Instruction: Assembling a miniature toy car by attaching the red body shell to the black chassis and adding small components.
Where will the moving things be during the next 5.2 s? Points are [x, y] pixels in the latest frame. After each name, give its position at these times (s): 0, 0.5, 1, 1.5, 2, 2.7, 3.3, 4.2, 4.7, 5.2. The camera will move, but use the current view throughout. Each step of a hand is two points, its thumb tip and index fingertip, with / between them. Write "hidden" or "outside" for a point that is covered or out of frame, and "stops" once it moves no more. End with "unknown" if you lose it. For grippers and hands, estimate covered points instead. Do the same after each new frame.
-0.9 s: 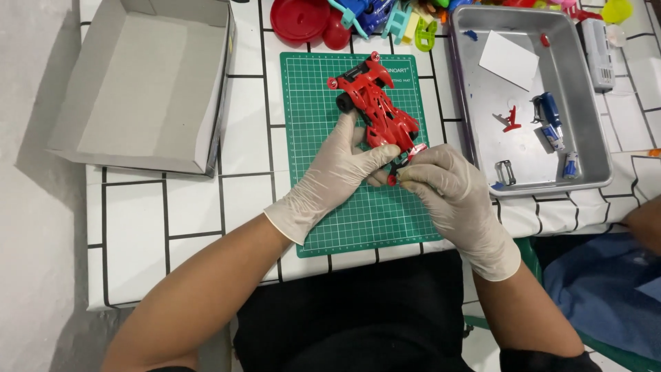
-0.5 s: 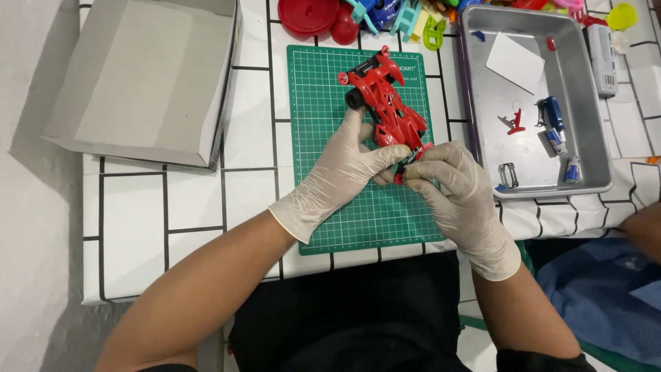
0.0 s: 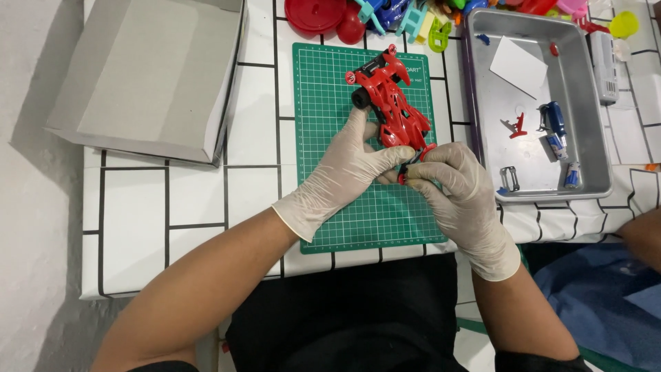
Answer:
red toy car: [393, 107] [390, 105] [389, 103] [384, 103] [381, 100] [381, 100] [380, 101] [381, 99] [409, 130] [206, 36]
left hand: [419, 148]/[382, 93] [416, 149]/[381, 95] [416, 150]/[380, 94] [405, 144]/[366, 93] [407, 142]/[365, 86] [404, 142]/[364, 85] [408, 142]/[364, 86] [407, 139]/[363, 85] [419, 159]/[413, 105] [189, 35]/[183, 10]
right hand: [405, 176]/[408, 172] [408, 174]/[407, 169] [410, 172]/[409, 172] [404, 172]/[405, 170] [408, 170]/[408, 166] [406, 171]/[407, 168] [413, 173]/[411, 168] [399, 168]/[403, 166] [434, 149]/[433, 123] [252, 72]/[234, 36]

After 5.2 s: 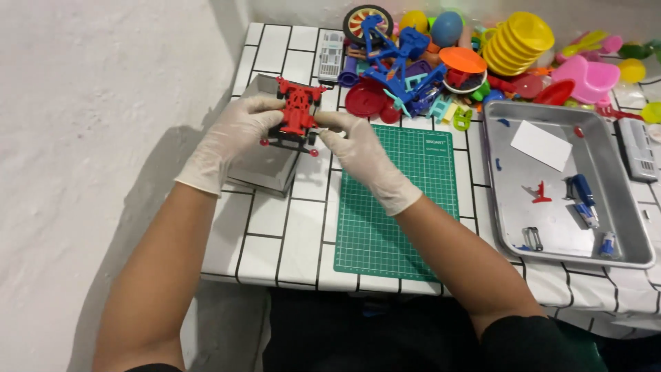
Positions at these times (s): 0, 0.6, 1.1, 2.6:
red toy car: [295, 114] [266, 139] [270, 123] [378, 171]
gray cardboard box: [268, 143] [268, 143] [275, 133] [390, 190]
white paper card: [541, 146] [541, 146] [537, 140] [445, 149]
left hand: [286, 113]/[285, 100] [252, 133]/[252, 121] [225, 141]/[230, 137] [328, 198]/[335, 181]
right hand: [318, 134]/[311, 114] [295, 146]/[290, 129] [535, 152]/[560, 122] [441, 167]/[448, 133]

